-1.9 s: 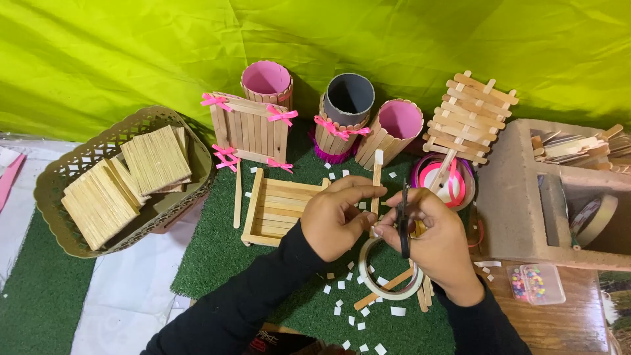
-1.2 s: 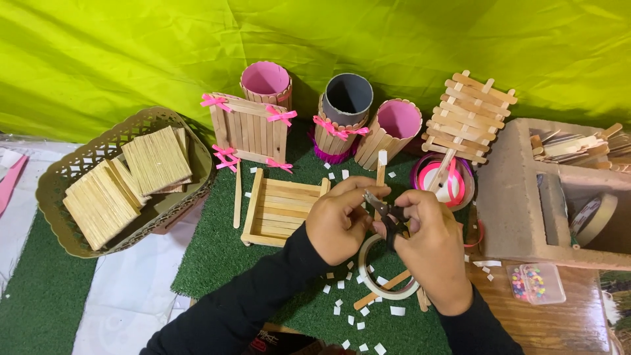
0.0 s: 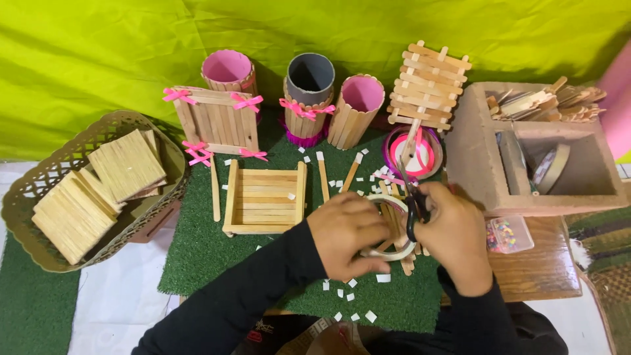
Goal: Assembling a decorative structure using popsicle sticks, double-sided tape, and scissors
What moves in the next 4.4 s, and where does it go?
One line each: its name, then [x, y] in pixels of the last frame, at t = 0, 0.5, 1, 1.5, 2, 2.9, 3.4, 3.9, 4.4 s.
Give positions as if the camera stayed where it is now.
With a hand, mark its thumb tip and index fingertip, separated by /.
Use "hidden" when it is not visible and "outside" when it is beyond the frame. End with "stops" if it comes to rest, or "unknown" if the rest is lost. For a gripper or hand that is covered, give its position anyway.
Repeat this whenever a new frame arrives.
black-handled scissors: [412, 200] [450, 231] [420, 216] [416, 214] [426, 241] [421, 243] [450, 234] [438, 233] [447, 242]
white double-sided tape roll: [385, 228] [380, 201] [375, 198] [367, 217] [368, 214] [369, 220] [367, 207] [364, 251] [359, 242]
left hand: [392, 269]/[387, 238] [379, 237]/[387, 219] [371, 226]/[378, 203] [366, 228]/[381, 215] [367, 232]/[381, 193] [369, 240]/[385, 198] [360, 234]/[372, 187] [368, 236]/[376, 223] [386, 198]/[386, 183]
right hand: [409, 220]/[420, 195] [408, 227]/[436, 203] [393, 212]/[418, 187] [385, 216]/[406, 178] [415, 280]/[429, 244] [413, 276]/[423, 241] [429, 252]/[441, 232] [418, 251]/[440, 228] [427, 252]/[449, 229]

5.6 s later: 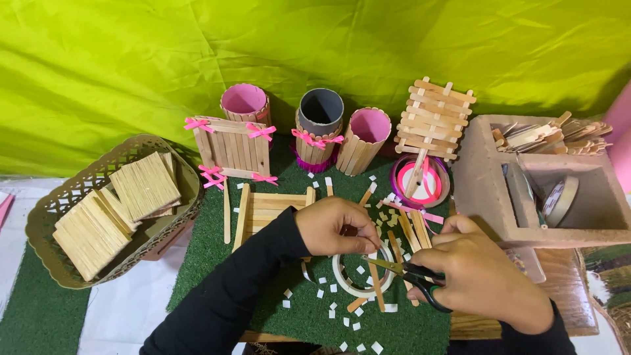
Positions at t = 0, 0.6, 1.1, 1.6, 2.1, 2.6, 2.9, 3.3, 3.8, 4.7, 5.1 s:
black-handled scissors: [407, 273] [405, 292] [412, 325] [492, 259] [395, 226] [432, 236] [445, 236] [432, 234] [456, 238] [439, 234] [431, 233]
popsicle stick with taped ends: [376, 281] [379, 287] [395, 279] [412, 249] [399, 237] [385, 216] [388, 216] [388, 227] [390, 244] [389, 256] [392, 257]
left hand: [367, 249]/[374, 249] [372, 252]/[374, 251] [378, 233]/[383, 233] [374, 219]/[378, 218] [375, 228]/[370, 225] [361, 206]/[355, 198] [364, 204]/[362, 201] [372, 223]/[370, 207] [370, 226]/[374, 208] [374, 245]/[378, 226] [379, 240]/[383, 228]
right hand: [414, 296]/[420, 278] [403, 345]/[426, 296] outside/[431, 330] [449, 257]/[456, 237] [387, 243]/[394, 210] [398, 240]/[418, 213] [398, 250]/[420, 216] [393, 239]/[423, 211] [406, 247]/[435, 214] [389, 241]/[427, 202] [388, 236]/[428, 207]

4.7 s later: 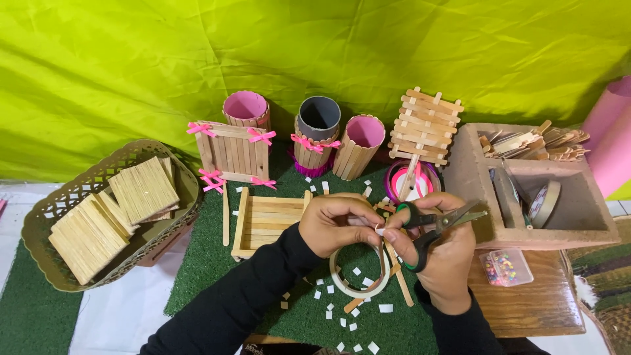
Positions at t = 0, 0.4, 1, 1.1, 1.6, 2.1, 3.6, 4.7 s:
black-handled scissors: [434, 229] [427, 229] [425, 229] [408, 244] [392, 245] [430, 256] [472, 260] [451, 296]
white double-sided tape roll: [359, 267] [359, 267] [359, 267] [359, 267] [359, 267] [402, 276] [408, 240] [405, 248]
popsicle stick with taped ends: [388, 250] [391, 251] [364, 230] [359, 232] [350, 233] [357, 225] [351, 220] [351, 220]
left hand: [373, 242]/[377, 224] [378, 238]/[382, 225] [357, 204]/[361, 193] [354, 207]/[356, 198] [345, 209]/[345, 200] [346, 201]/[346, 193] [398, 272]/[415, 234] [395, 269]/[417, 249]
right hand: [388, 236]/[422, 200] [387, 233]/[423, 204] [398, 234]/[424, 209] [388, 250]/[405, 225] [388, 262]/[407, 239] [441, 278]/[449, 256] [426, 257]/[469, 241] [431, 330]/[442, 297]

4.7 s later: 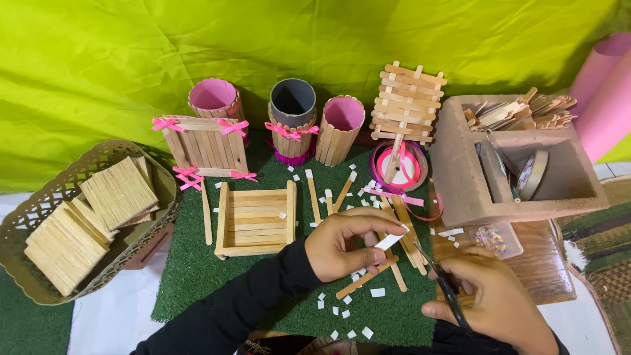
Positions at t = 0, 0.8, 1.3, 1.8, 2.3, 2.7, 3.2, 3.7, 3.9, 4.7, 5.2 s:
black-handled scissors: [441, 278] [437, 276] [436, 277] [436, 283] [438, 284] [435, 281] [449, 287] [425, 279] [419, 278] [408, 214] [395, 214]
white double-sided tape roll: [385, 240] [381, 247] [382, 247] [384, 249] [384, 250] [383, 250] [383, 243] [373, 269] stops
left hand: [381, 257]/[401, 235] [377, 269]/[404, 218] [378, 268]/[402, 209] [373, 273]/[402, 209] [373, 274]/[403, 208] [374, 273]/[401, 206] [374, 266]/[397, 197] [383, 251]/[387, 235] [382, 258]/[388, 252] [352, 225]/[371, 215] [331, 188]/[356, 174]
right hand: [422, 314]/[432, 279] [422, 311]/[440, 294] [422, 312]/[438, 292] [422, 329]/[433, 293] [422, 320]/[427, 292] [420, 318]/[430, 293] [428, 315]/[443, 301] [414, 311]/[433, 277] [413, 301]/[427, 273] [377, 221]/[393, 197] [372, 200]/[390, 193]

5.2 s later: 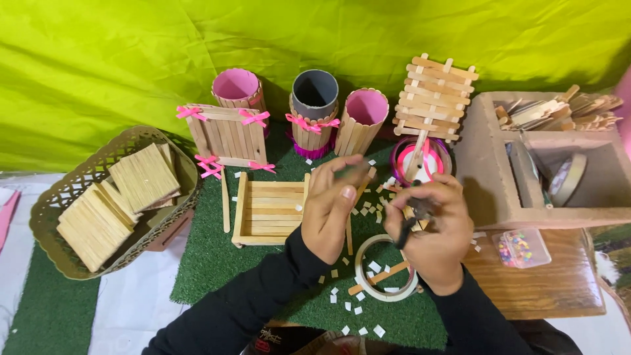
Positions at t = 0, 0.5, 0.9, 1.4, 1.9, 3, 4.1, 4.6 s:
black-handled scissors: [413, 216] [460, 201] [456, 202] [421, 185] [416, 184] [416, 189] [416, 188] [404, 207]
popsicle stick with taped ends: [349, 232] [348, 203] [357, 209] [345, 180] [342, 182] [345, 197] [339, 183] [337, 180]
left hand: [347, 186]/[374, 173] [351, 220]/[347, 215] [350, 218]/[350, 200] [352, 188]/[349, 181] [353, 191]/[347, 187] [358, 202]/[352, 199] [353, 186]/[347, 192] [352, 183]/[346, 187]
right hand: [390, 200]/[409, 194] [422, 199]/[462, 182] [420, 199]/[458, 179] [386, 209]/[410, 175] [382, 207]/[406, 175] [377, 209]/[413, 175] [371, 209]/[397, 176] [363, 201]/[395, 179]

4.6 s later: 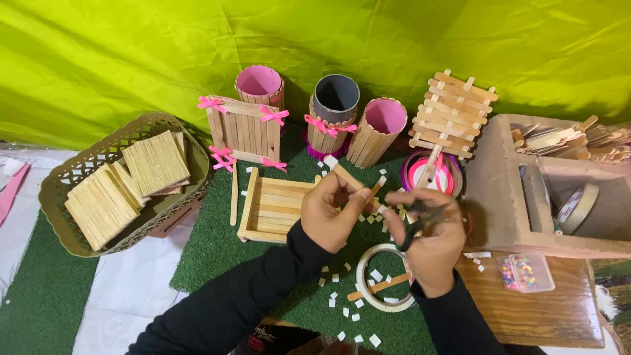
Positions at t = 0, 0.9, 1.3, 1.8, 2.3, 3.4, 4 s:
black-handled scissors: [420, 219] [414, 247] [452, 227] [480, 267] [460, 261] [453, 281] [452, 280]
white double-sided tape roll: [387, 277] [394, 282] [412, 243] [399, 206] [406, 218] [390, 247] [390, 255]
left hand: [370, 190]/[363, 193] [412, 275]/[395, 256] [404, 276]/[415, 269] [393, 239]/[402, 220] [403, 262]/[411, 231] [396, 277]/[414, 250] [395, 283]/[414, 254]
right hand: [378, 209]/[413, 190] [411, 259]/[426, 236] [439, 247]/[463, 220] [428, 245]/[468, 230] [418, 247]/[452, 226] [442, 324]/[457, 284] [442, 322]/[455, 283]

